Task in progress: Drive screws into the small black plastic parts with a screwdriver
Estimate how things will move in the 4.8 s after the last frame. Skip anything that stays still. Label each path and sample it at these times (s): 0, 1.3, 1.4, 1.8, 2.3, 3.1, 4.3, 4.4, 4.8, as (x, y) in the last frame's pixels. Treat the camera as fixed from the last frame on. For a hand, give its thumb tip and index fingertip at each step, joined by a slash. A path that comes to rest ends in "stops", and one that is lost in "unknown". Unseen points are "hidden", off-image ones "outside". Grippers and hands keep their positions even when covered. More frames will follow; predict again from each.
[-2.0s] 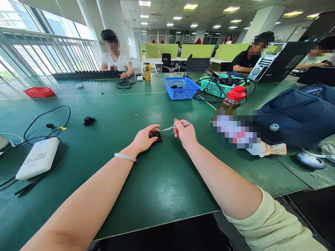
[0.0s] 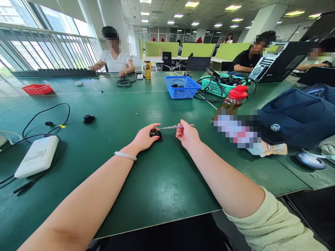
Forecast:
small silver screwdriver: (176, 127) (171, 127) (171, 127) (170, 122) (169, 125) (169, 125) (165, 126) (165, 126) (162, 130)
left hand: (158, 137)/(160, 125) (158, 137)/(160, 126) (158, 137)/(160, 125) (160, 138)/(157, 120) (162, 142)/(163, 129) (161, 142)/(165, 132) (161, 143)/(164, 133) (161, 142)/(163, 134) (161, 142)/(161, 137)
right hand: (181, 119)/(180, 125) (167, 120)/(169, 128) (166, 121)/(169, 128) (169, 120)/(166, 122) (167, 122)/(165, 126) (171, 123)/(167, 111) (166, 127)/(159, 120) (166, 126)/(158, 121) (165, 128)/(154, 125)

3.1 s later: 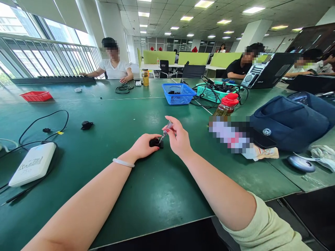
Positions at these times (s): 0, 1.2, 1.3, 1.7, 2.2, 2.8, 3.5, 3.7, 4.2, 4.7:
small silver screwdriver: (166, 131) (162, 132) (162, 132) (159, 136) (160, 134) (166, 133) (167, 133) (165, 134) (166, 131) (167, 131)
left hand: (158, 148)/(162, 138) (159, 148)/(161, 139) (158, 148)/(161, 140) (159, 148)/(158, 143) (159, 147)/(159, 142) (159, 148)/(163, 135) (159, 147)/(163, 135) (158, 147)/(162, 137) (159, 146)/(162, 133) (156, 140)/(159, 129)
right hand: (168, 129)/(164, 118) (162, 133)/(156, 127) (163, 133)/(155, 128) (162, 135)/(151, 132) (159, 135)/(153, 126) (169, 132)/(160, 124) (169, 132)/(161, 126) (168, 133)/(159, 128) (165, 131)/(161, 123) (167, 127)/(169, 123)

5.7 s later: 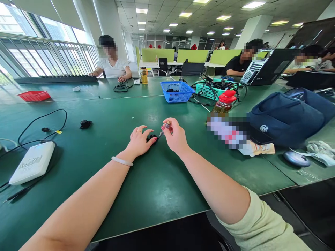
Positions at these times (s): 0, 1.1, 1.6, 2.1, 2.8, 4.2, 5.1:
small black plastic part: (152, 138) hidden (91, 137) stops
right hand: (163, 126)/(163, 124) (161, 128)/(159, 124) (160, 129)/(159, 125) (159, 129)/(158, 126) (159, 129)/(157, 126) stops

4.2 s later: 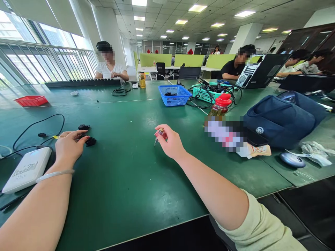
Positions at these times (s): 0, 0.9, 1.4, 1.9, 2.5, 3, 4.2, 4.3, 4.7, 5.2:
small black plastic part: (91, 142) (91, 142) (91, 142) (91, 142) (91, 142) (86, 142) (152, 146) (151, 145) stops
left hand: (88, 135)/(86, 132) (89, 137)/(90, 136) (85, 149)/(70, 143) (80, 142)/(64, 138) (94, 136)/(80, 132) (97, 138)/(79, 131) (149, 149)/(156, 142) (153, 148)/(156, 139) (151, 148)/(154, 134) (153, 148)/(155, 135)
right hand: (156, 134)/(155, 131) (156, 134)/(154, 132) (156, 135)/(154, 132) (156, 135)/(154, 133) (155, 135)/(153, 133) (155, 135)/(154, 133) (153, 137)/(152, 135) (154, 137)/(152, 134) (163, 130)/(163, 125) (160, 133)/(158, 129)

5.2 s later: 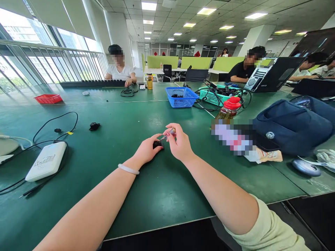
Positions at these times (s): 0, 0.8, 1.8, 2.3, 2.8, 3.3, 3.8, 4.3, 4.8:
small silver screwdriver: (167, 135) (167, 134) (166, 134) (166, 134) (166, 134) (167, 134) (169, 134) (160, 154) (167, 144)
left hand: (160, 147)/(162, 135) (161, 146)/(164, 142) (161, 148)/(164, 140) (160, 148)/(162, 137) (159, 148)/(162, 137) (159, 147)/(159, 136) (159, 147)/(163, 142) stops
right hand: (169, 133)/(166, 128) (165, 134)/(164, 131) (167, 134)/(163, 130) (166, 135)/(162, 129) (165, 135)/(162, 128) (164, 133)/(165, 129) (162, 132)/(170, 135) (151, 151)/(158, 155) (158, 141)/(164, 149)

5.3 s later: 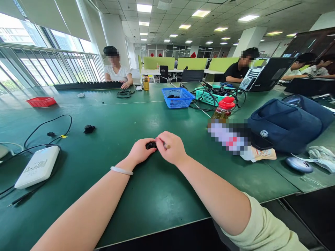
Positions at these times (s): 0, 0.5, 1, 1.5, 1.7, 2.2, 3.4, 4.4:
small silver screwdriver: (164, 144) (167, 141) (168, 142) (166, 144) (166, 145) (165, 147) (156, 156) (151, 153)
right hand: (157, 139)/(159, 146) (160, 135)/(160, 142) (163, 132)/(168, 144) (160, 141)/(163, 147) (160, 141)/(164, 148) (158, 143)/(165, 151) (151, 154)/(155, 159) (148, 155)/(146, 153)

